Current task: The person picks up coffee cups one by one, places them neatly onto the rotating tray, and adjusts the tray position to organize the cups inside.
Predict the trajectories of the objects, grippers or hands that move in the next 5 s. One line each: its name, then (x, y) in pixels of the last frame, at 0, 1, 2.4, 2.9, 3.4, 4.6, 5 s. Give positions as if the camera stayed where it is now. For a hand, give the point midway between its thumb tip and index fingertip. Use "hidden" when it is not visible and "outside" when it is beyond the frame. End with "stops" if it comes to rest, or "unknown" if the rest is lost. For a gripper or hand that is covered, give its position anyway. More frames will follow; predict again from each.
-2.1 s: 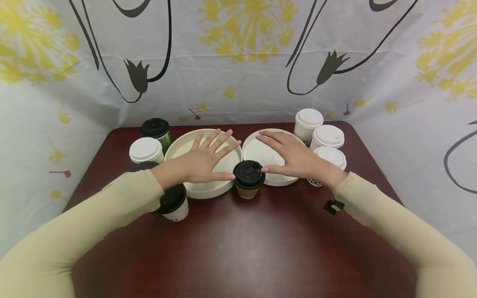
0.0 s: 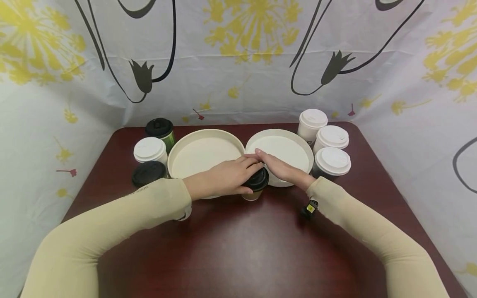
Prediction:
brown paper cup with black lid: (255, 181) (255, 184) (231, 146) (209, 140) (199, 140) (202, 171) (201, 172)
left hand: (262, 178) (261, 182) (235, 139) (213, 133) (206, 133) (205, 168) (206, 167)
right hand: (254, 151) (253, 154) (250, 163) (250, 168) unknown

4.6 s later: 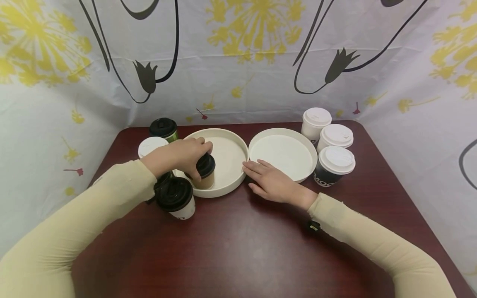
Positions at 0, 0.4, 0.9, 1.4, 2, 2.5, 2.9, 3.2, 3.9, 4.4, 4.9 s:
brown paper cup with black lid: (204, 171) (203, 171) (203, 171) (185, 155) stops
left hand: (208, 167) (209, 167) (213, 163) (240, 206) (237, 207) (233, 207) (226, 207) (230, 206) (234, 206) (228, 206) (219, 195)
right hand: (250, 176) (251, 176) (251, 176) (251, 177) (253, 177) (248, 184) (256, 176) (256, 177) (250, 186) stops

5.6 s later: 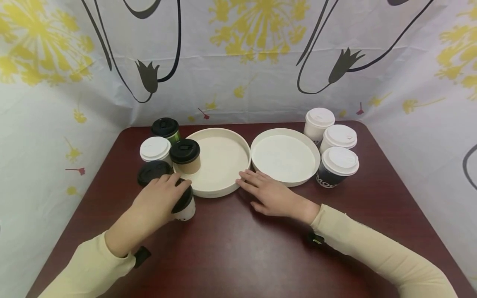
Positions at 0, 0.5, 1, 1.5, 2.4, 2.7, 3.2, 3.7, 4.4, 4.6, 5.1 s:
white paper cup with black lid: (180, 199) (180, 199) (183, 194) (182, 190) (195, 170) (198, 167) (201, 168) stops
left hand: (187, 200) (186, 198) (184, 192) (188, 187) (202, 165) (205, 163) (209, 162) (213, 166) stops

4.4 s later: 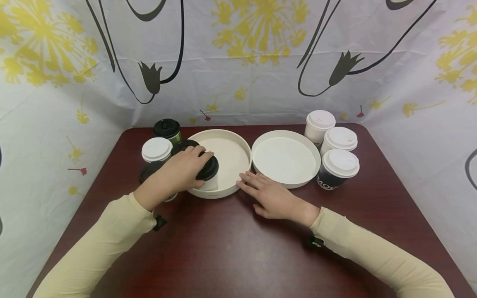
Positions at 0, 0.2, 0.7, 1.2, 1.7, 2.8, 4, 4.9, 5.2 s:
left hand: (214, 168) (214, 168) (214, 169) (213, 169) (214, 167) (234, 215) (236, 214) (237, 206) (236, 204)

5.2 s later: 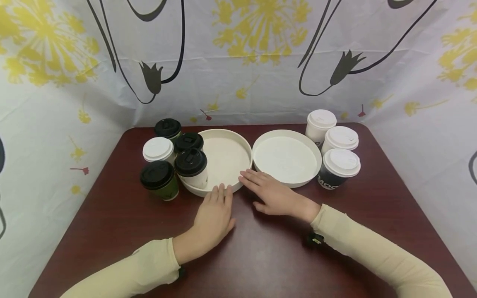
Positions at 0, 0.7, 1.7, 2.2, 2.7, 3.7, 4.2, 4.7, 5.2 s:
left hand: (237, 204) (234, 204) (225, 204) (221, 205) (221, 205) (164, 170) (167, 173) stops

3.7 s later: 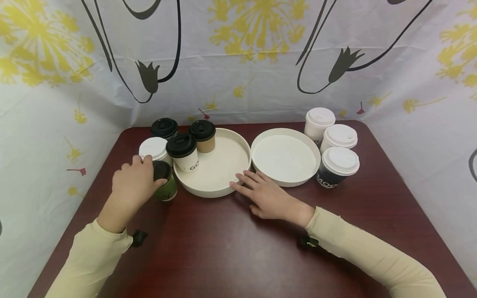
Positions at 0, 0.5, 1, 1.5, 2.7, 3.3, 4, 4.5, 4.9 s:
green paper cup with black lid: (162, 180) (163, 181) (163, 181) (164, 178) (171, 162) (174, 162) (178, 162) (186, 162) (190, 162)
left hand: (161, 170) (164, 174) (163, 175) (163, 174) (170, 157) (175, 156) (180, 155) (187, 156) (193, 156)

